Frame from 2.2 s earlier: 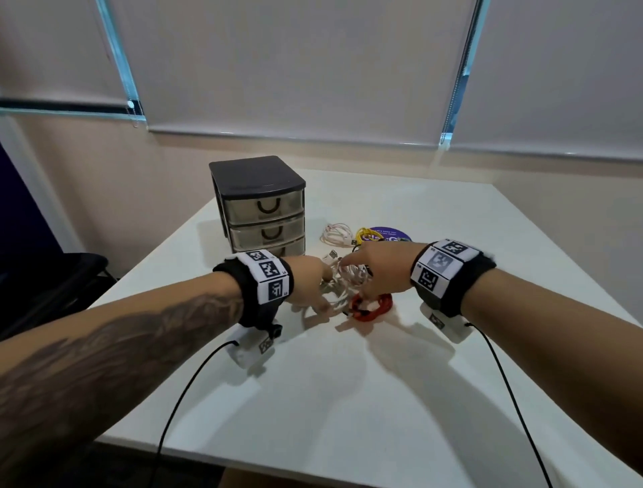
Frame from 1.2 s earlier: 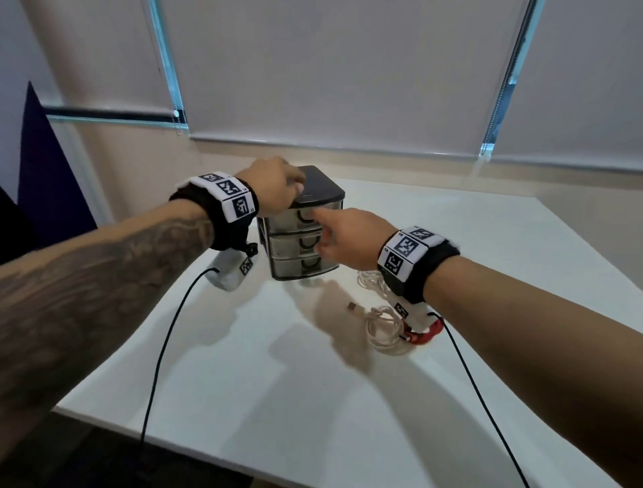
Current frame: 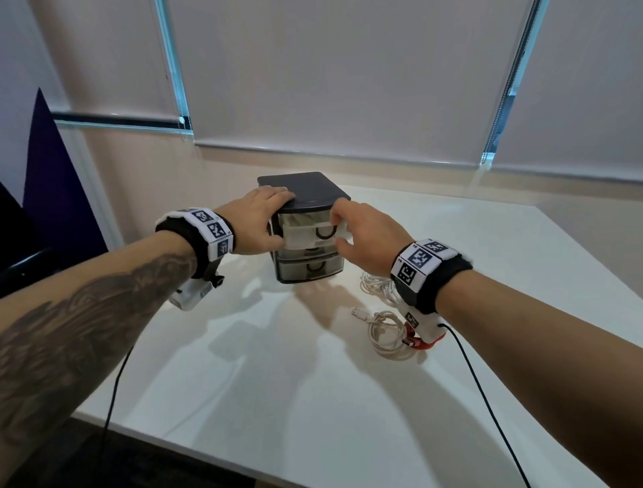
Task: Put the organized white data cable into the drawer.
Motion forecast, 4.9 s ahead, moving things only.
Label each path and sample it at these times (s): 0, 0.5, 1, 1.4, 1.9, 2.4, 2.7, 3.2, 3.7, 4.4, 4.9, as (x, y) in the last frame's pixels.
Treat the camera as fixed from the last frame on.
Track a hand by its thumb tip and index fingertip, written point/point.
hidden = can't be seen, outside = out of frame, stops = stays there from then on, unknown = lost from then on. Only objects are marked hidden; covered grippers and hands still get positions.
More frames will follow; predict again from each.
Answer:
translucent top drawer: (313, 231) (323, 247) (321, 240) stops
small coiled white cable: (372, 284) (372, 284) (373, 276) (378, 248) (323, 220) (302, 232) (309, 234) stops
coiled white USB cable: (385, 332) (385, 332) (385, 332) (385, 332) (385, 332) (385, 332) (385, 332) (372, 321) (370, 210) (333, 218) (331, 225)
left hand: (287, 243)/(291, 195) (286, 210)/(291, 194) stops
right hand: (340, 236)/(336, 224) (350, 236)/(345, 232) (368, 267)/(379, 269) (383, 243)/(392, 250) (320, 226)/(325, 223) (303, 218)/(310, 227) (312, 212)/(322, 227) (365, 304)/(372, 306) (360, 191)/(361, 198) (334, 226)/(340, 217) (388, 217)/(383, 218)

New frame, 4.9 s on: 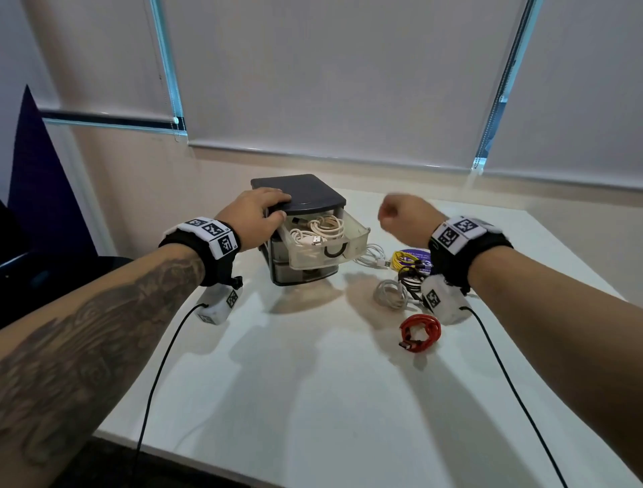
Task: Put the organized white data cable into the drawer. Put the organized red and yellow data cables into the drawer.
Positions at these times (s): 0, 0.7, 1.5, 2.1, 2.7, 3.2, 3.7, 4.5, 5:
translucent top drawer: (325, 244) (325, 244) (325, 244) (298, 230) (323, 224) stops
translucent middle drawer: hidden hidden hidden (305, 249) (305, 249) (314, 248) (321, 266) (340, 278) (340, 278)
coiled white cable: (391, 295) (393, 196) (321, 221) hidden hidden hidden hidden hidden hidden
coiled red cable: (420, 332) (420, 332) (420, 332) (420, 332) (420, 332) (420, 332) (420, 332) (435, 340) (336, 247)
left hand: (281, 211)/(288, 194) (280, 212)/(287, 196) (280, 212)/(287, 195) (298, 213)/(289, 198) (289, 220)/(288, 198) (296, 221)/(296, 199) (296, 223)/(296, 201) (298, 222)/(298, 203) (302, 223)/(302, 205)
right hand: (384, 220)/(379, 221) (395, 185)/(396, 187) (308, 232)/(329, 231) (306, 226)/(314, 205) (337, 251)/(334, 250) (332, 277)/(322, 256) (347, 276)/(341, 279) (428, 322)/(424, 321) (345, 234)/(348, 234)

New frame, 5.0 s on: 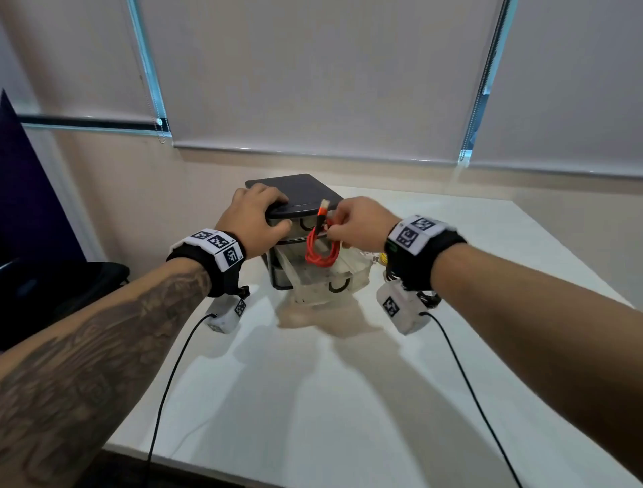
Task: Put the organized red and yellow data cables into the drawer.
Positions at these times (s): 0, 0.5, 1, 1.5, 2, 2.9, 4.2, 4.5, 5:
thin coiled white cable: (359, 249) (359, 249) (359, 249) hidden hidden (362, 246) (319, 255) (315, 249) (310, 250)
coiled red cable: (321, 244) (298, 262) stops
coiled yellow cable: (383, 259) (383, 259) (387, 247) (337, 241) (333, 258) (321, 260) stops
left hand: (287, 221)/(287, 203) (288, 221)/(286, 203) (287, 221)/(287, 201) (288, 221)/(286, 202) (288, 220)/(287, 202) (287, 221)/(286, 201) (287, 221)/(286, 202) (285, 220)/(284, 201) (293, 242)/(284, 204)
right hand: (330, 231)/(333, 230) (364, 221)/(361, 226) (381, 268)/(389, 273) (355, 250)/(339, 240) (356, 265)/(335, 266) (369, 258)/(364, 252) (319, 263)/(317, 267) (321, 252)/(319, 257) (323, 246)/(315, 245)

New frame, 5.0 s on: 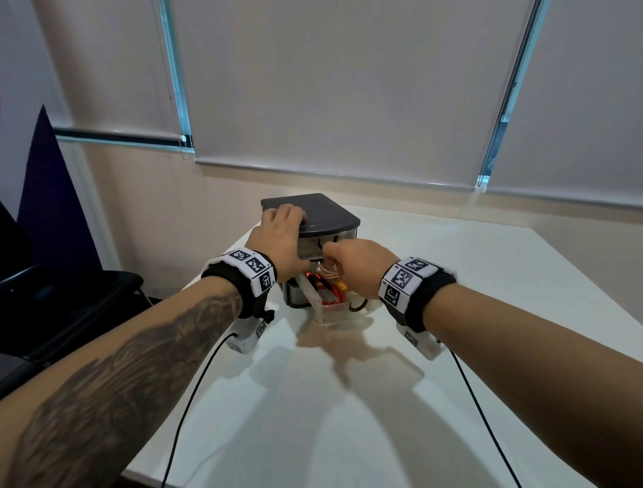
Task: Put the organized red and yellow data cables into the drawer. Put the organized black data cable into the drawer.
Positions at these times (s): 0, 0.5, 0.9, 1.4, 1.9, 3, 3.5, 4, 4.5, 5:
translucent middle drawer: (337, 300) (335, 300) (326, 279) (332, 268) stops
translucent bottom drawer: (297, 297) (297, 297) (297, 297) (297, 297) (316, 300) (347, 330) stops
thin coiled black cable: (414, 308) (414, 308) (414, 308) (414, 308) (414, 308) hidden (412, 302) (398, 257) (324, 314) (328, 315)
left hand: (312, 263)/(304, 225) (308, 245)/(304, 221) (305, 243)/(304, 222) (310, 249)/(306, 225) (311, 248)/(306, 224) (311, 246)/(307, 219) (315, 245)/(311, 218) stops
right hand: (341, 268)/(333, 267) (350, 299)/(365, 287) (345, 288)/(355, 283) (341, 309)/(336, 298) (335, 288)/(328, 287) (362, 326)/(361, 324) (409, 305)/(421, 307) (396, 262)/(400, 264) (338, 312)/(337, 317) (452, 296)/(458, 294)

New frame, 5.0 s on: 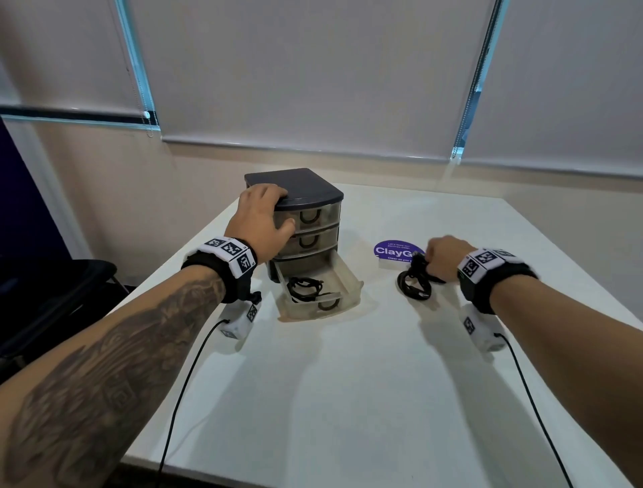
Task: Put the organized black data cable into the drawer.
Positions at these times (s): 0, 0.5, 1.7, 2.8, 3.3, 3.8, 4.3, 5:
translucent bottom drawer: (318, 292) (318, 292) (318, 292) (318, 292) (318, 292) (318, 292) (308, 296) (303, 278)
bundled black cable: (423, 266) (357, 240) (314, 267) (314, 267) (314, 267) (314, 267) (314, 267) hidden
coiled black cable: (413, 285) (413, 285) (420, 289) (317, 282) (304, 284) (298, 282) (321, 281) hidden
right hand: (426, 265)/(431, 263) (367, 253)/(362, 243) (405, 292)/(412, 276) (335, 284)/(326, 287) (301, 294)/(305, 289) (287, 292)/(290, 280) (324, 293)/(336, 282) (328, 273)/(326, 260)

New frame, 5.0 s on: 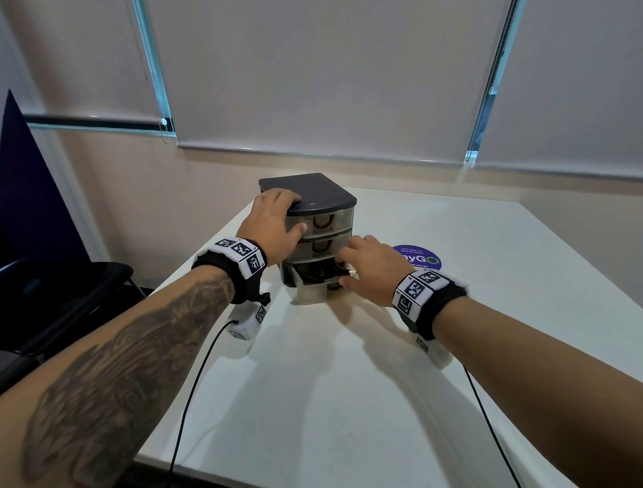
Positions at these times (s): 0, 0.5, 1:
translucent bottom drawer: (320, 284) (313, 277) (307, 268)
right hand: (341, 277)/(340, 265) (340, 265)/(348, 259) (331, 263)/(344, 265)

